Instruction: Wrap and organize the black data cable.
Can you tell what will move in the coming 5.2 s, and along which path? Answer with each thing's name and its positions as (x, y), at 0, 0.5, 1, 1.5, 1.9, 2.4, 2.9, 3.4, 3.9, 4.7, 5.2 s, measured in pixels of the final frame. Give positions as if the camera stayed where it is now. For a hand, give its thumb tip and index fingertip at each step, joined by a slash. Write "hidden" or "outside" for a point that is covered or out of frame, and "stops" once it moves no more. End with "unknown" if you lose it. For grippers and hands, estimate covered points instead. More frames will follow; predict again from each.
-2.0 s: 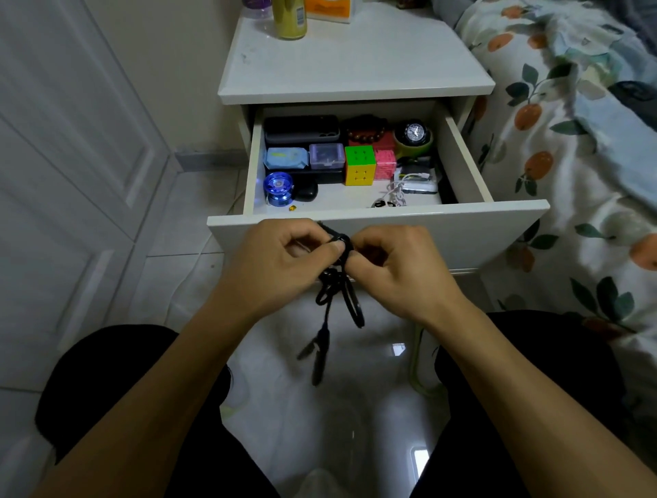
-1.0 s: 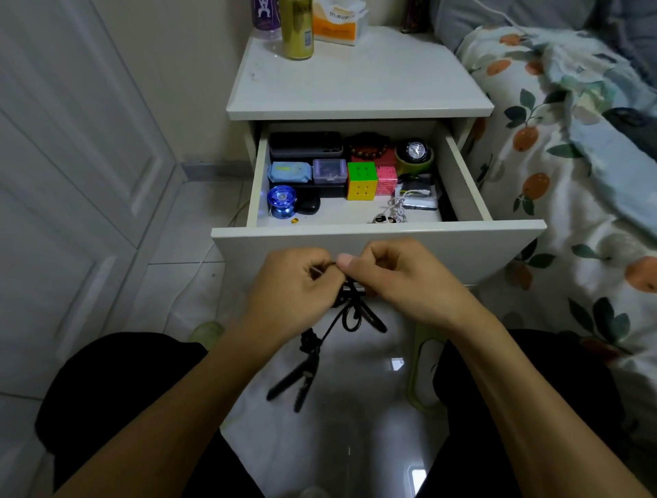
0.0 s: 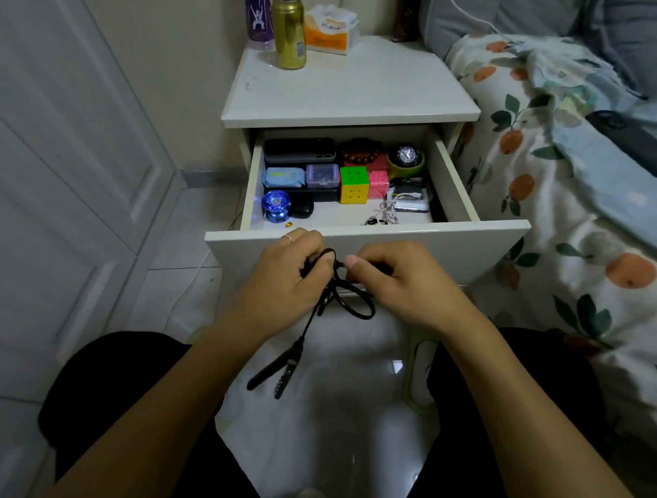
black power cable: (333, 286) (339, 272) (322, 292) (307, 281) (304, 286) (301, 278) (293, 280) (295, 287) (295, 282) (286, 275) (300, 287)
left hand: (329, 249)/(319, 265) (327, 247)/(328, 256) (328, 263)/(334, 270) (307, 288)/(319, 266) (305, 293)/(302, 288) (287, 277)/(294, 259) (282, 280)/(285, 267) (290, 288)/(294, 274) (293, 284)/(288, 283) (285, 278)/(283, 278) (300, 289)/(302, 275)
right hand: (345, 256)/(359, 284) (388, 219)/(388, 254) (378, 241)/(374, 267) (324, 284)/(320, 285) (323, 305)/(333, 316) (315, 283)/(321, 265) (311, 272)/(309, 266) (323, 255)/(314, 260) (310, 266)/(302, 262) (316, 263)/(336, 291) (347, 279)/(336, 291)

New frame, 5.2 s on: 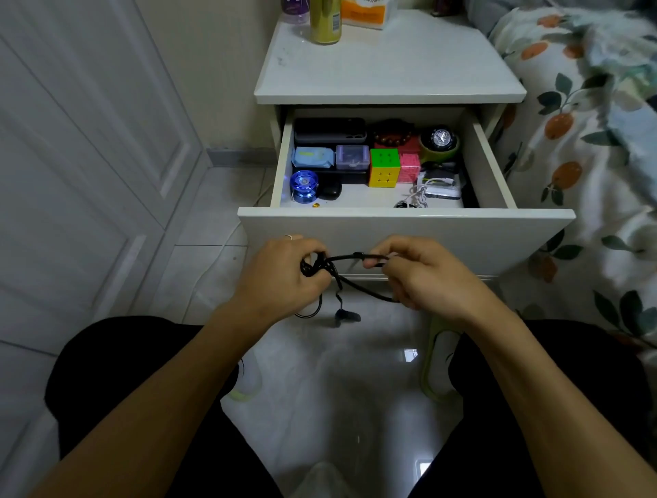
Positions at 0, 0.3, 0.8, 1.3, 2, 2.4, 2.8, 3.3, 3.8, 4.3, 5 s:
black power cable: (328, 266) (339, 265) (340, 262) (332, 267) (342, 279) (340, 279) (335, 288) (334, 283) (320, 267) (320, 274) (340, 281)
left hand: (328, 268)/(330, 255) (331, 269)/(337, 253) (324, 262)/(328, 254) (319, 257)/(318, 252) (330, 269)/(335, 262) (334, 268)/(333, 262) (325, 278)/(326, 271) (327, 278)/(330, 268) (314, 262)/(316, 254) (320, 272)/(312, 269) (342, 278)/(344, 268)
right hand: (377, 260)/(366, 271) (373, 245)/(385, 275) (390, 235)/(400, 257) (380, 255)/(382, 265) (362, 267)/(377, 291) (371, 264)/(382, 290) (347, 289)/(362, 296) (362, 280)/(361, 261) (331, 296)/(336, 285) (350, 278)/(344, 286) (350, 277)/(348, 280)

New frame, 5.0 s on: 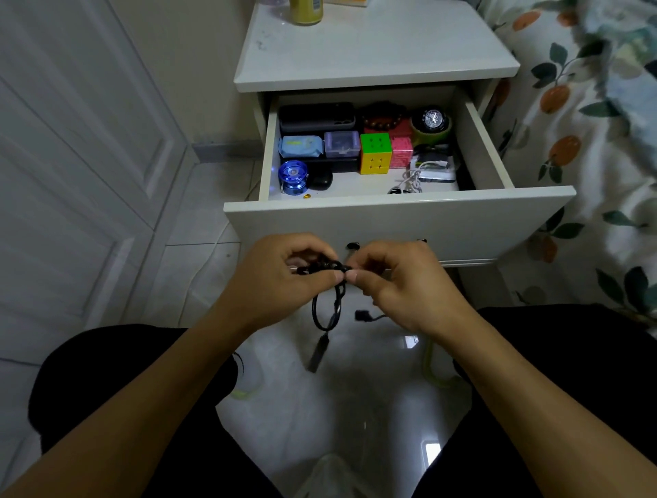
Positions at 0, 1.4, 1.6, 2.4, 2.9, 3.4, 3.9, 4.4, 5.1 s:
black power cable: (337, 275) (352, 257) (355, 256) (350, 273) (353, 288) (363, 265) (377, 260) (389, 260) (373, 258)
left hand: (339, 272)/(340, 262) (325, 235)/(330, 241) (340, 245)/(354, 235) (334, 239)/(343, 234) (346, 258)/(360, 250) (335, 227)/(348, 220) (327, 223)/(342, 222) (311, 224)/(325, 220) (352, 271)/(354, 264)
right hand: (347, 270)/(345, 274) (375, 245)/(378, 252) (376, 244)/(377, 251) (372, 250)/(375, 261) (366, 260)/(371, 272) (382, 242)/(385, 248) (379, 235)/(378, 244) (393, 227)/(394, 232) (386, 229)/(380, 239)

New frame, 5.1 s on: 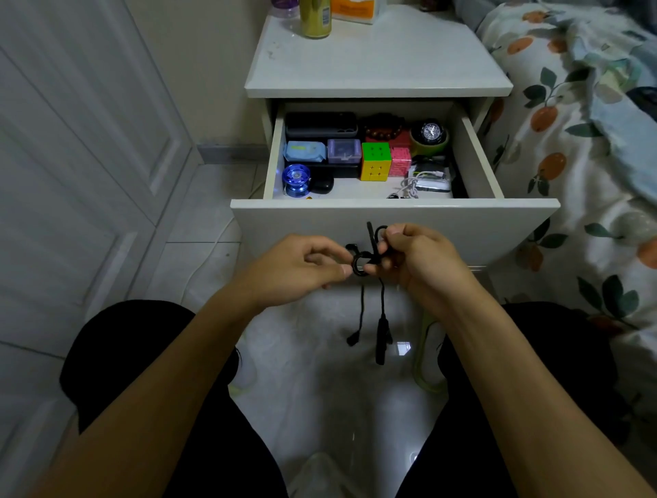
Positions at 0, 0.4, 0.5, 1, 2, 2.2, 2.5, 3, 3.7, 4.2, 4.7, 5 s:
black power cable: (370, 257) (371, 254) (365, 254) (343, 261) (355, 248) (355, 247) (361, 246) (364, 230) (353, 204) (363, 207) (348, 208) (351, 219)
left hand: (349, 268)/(352, 262) (356, 259)/(366, 262) (346, 246)/(352, 256) (331, 233)/(345, 228) (331, 224)/(339, 235) (343, 224)/(346, 234) (338, 214)/(341, 227) (346, 193)/(351, 202) (336, 175)/(343, 185) (344, 170)/(346, 173) (333, 176)/(335, 183) (354, 186)/(345, 190)
right hand: (383, 231)/(377, 239) (395, 236)/(385, 232) (392, 240)/(379, 236) (351, 246)/(350, 240) (382, 222)/(385, 226) (364, 240)/(361, 225) (396, 212)/(395, 210) (409, 182)/(403, 172) (401, 148)/(399, 152) (374, 180)/(372, 195) (383, 183)/(389, 203) (360, 191)/(363, 207)

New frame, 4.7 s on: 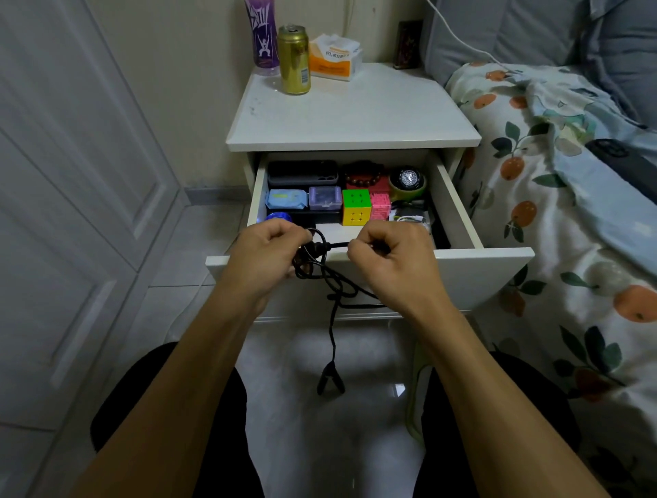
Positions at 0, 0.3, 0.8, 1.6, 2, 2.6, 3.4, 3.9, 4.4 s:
black power cable: (323, 266) (326, 277) (324, 269) (310, 276) (297, 293) (294, 297) (333, 289) (333, 285) (314, 287)
left hand: (308, 232)/(310, 240) (328, 244)/(320, 248) (313, 231)/(312, 243) (285, 230)/(286, 242) (281, 241)/(283, 250) (288, 242)/(291, 250) (285, 271)/(297, 271) (322, 285)/(323, 279) (305, 283)/(312, 279)
right hand: (356, 242)/(364, 262) (334, 250)/(339, 263) (337, 246)/(341, 262) (344, 270)/(352, 294) (339, 291)/(319, 277) (332, 281)/(329, 293) (348, 285)/(348, 286) (342, 283)/(340, 289) (331, 295)/(332, 289)

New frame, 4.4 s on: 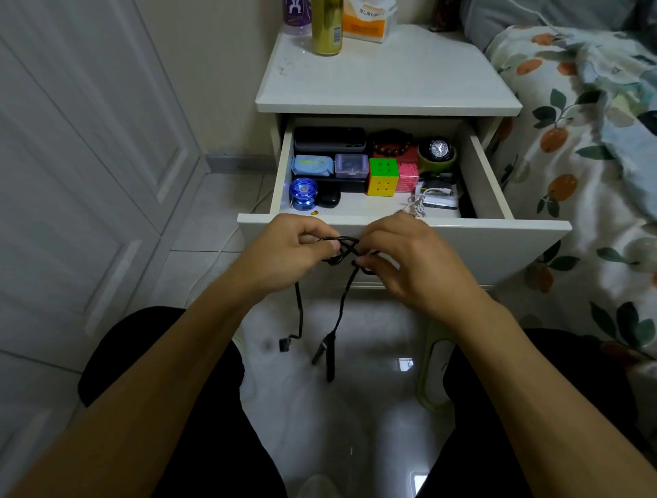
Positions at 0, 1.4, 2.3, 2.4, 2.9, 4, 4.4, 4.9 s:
black power cable: (346, 247) (359, 260) (367, 265) (372, 266) (363, 252) (367, 258) (388, 261) (360, 275)
left hand: (337, 243)/(346, 239) (337, 240)/(345, 249) (334, 246)/(342, 254) (337, 247)/(344, 255) (345, 249)/(347, 263) (347, 259)/(347, 267) (352, 251)/(356, 235) (330, 224)/(337, 218)
right hand: (363, 256)/(364, 250) (368, 264)/(374, 280) (428, 226)/(444, 253) (403, 242)/(419, 261) (374, 258)/(386, 265) (367, 259)/(388, 278) (410, 237)/(406, 253) (411, 227)/(399, 246)

